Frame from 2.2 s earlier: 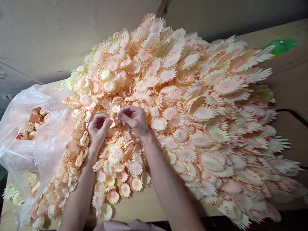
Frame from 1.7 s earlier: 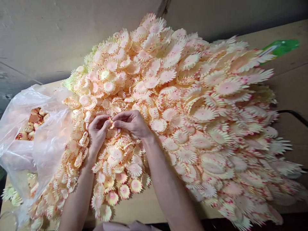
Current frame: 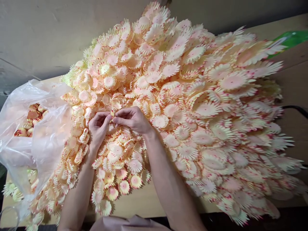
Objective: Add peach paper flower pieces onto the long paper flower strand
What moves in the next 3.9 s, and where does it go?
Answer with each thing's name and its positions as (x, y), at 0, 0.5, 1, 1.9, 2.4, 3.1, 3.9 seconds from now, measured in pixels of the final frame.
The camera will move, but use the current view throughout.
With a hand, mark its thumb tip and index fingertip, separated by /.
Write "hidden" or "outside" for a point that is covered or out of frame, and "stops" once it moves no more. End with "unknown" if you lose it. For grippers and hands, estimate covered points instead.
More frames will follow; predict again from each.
left hand: (111, 116)/(109, 117) (113, 118)/(111, 118) (110, 116)/(109, 118) (112, 119)/(111, 120) (112, 121)/(112, 122) (115, 122)/(111, 117) (115, 119)/(110, 115)
right hand: (113, 122)/(113, 120) (113, 122)/(113, 121) (113, 122)/(112, 121) (115, 121)/(114, 118) (113, 125)/(113, 121) (115, 116)/(114, 120) (115, 118)/(115, 114)

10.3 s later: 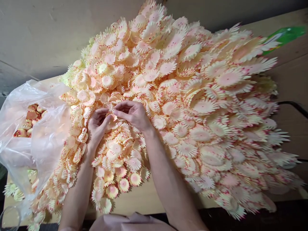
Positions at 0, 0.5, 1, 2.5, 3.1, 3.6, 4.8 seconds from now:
left hand: (112, 117)/(107, 111) (112, 117)/(108, 113) (113, 117)/(108, 112) (112, 117)/(109, 113) (106, 113)/(102, 110) stops
right hand: (114, 114)/(115, 110) (114, 113)/(115, 110) (114, 112)/(115, 110) (114, 112)/(114, 110) (117, 107)/(117, 105) (114, 112)/(108, 110) (113, 116)/(110, 115)

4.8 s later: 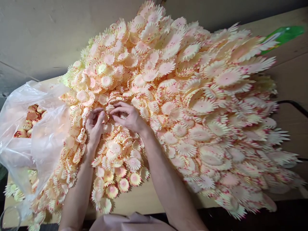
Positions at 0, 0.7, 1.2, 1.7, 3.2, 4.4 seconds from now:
right hand: (113, 116)/(110, 116) (116, 109)/(112, 107) stops

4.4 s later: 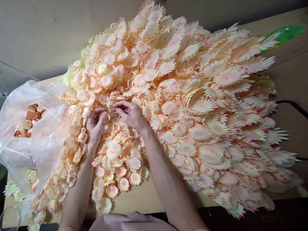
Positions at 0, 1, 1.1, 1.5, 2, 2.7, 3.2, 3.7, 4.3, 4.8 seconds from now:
left hand: (106, 113)/(105, 111) (106, 113)/(105, 111) (106, 113)/(104, 111) (107, 115)/(104, 110) (109, 114)/(104, 110) (112, 116)/(105, 117) (113, 118)/(106, 115) (111, 116)/(105, 111) (107, 113)/(107, 112) (108, 115)/(104, 115)
right hand: (116, 109)/(112, 108) (116, 109)/(112, 108) (116, 110)/(112, 108) (119, 105)/(117, 99) (109, 117)/(110, 112) (107, 122)/(109, 118) (110, 116)/(109, 116) (117, 106)/(122, 100) (109, 121)/(109, 117) (109, 120)/(108, 117)

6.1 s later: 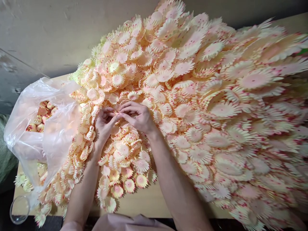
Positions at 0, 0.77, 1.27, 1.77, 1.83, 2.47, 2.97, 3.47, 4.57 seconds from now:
small stack of peach paper flowers: (118, 114) (121, 116) (119, 113) (117, 115) (117, 115) (121, 113) (126, 120) (119, 111) (122, 114)
left hand: (122, 115)/(113, 112) (123, 117)/(118, 110) (120, 116)/(118, 114) (118, 114)/(116, 120) (119, 114)/(116, 121) (124, 117)/(118, 121) (128, 122)/(121, 126) (120, 114)/(118, 112) (124, 117)/(117, 122)
right hand: (120, 114)/(119, 116) (132, 98)/(135, 97) (122, 112)/(123, 114) (118, 122)/(120, 112) (119, 122)/(120, 112) (124, 109)/(125, 110) (132, 99)/(134, 100) (121, 114)/(120, 113) (122, 111)/(123, 111)

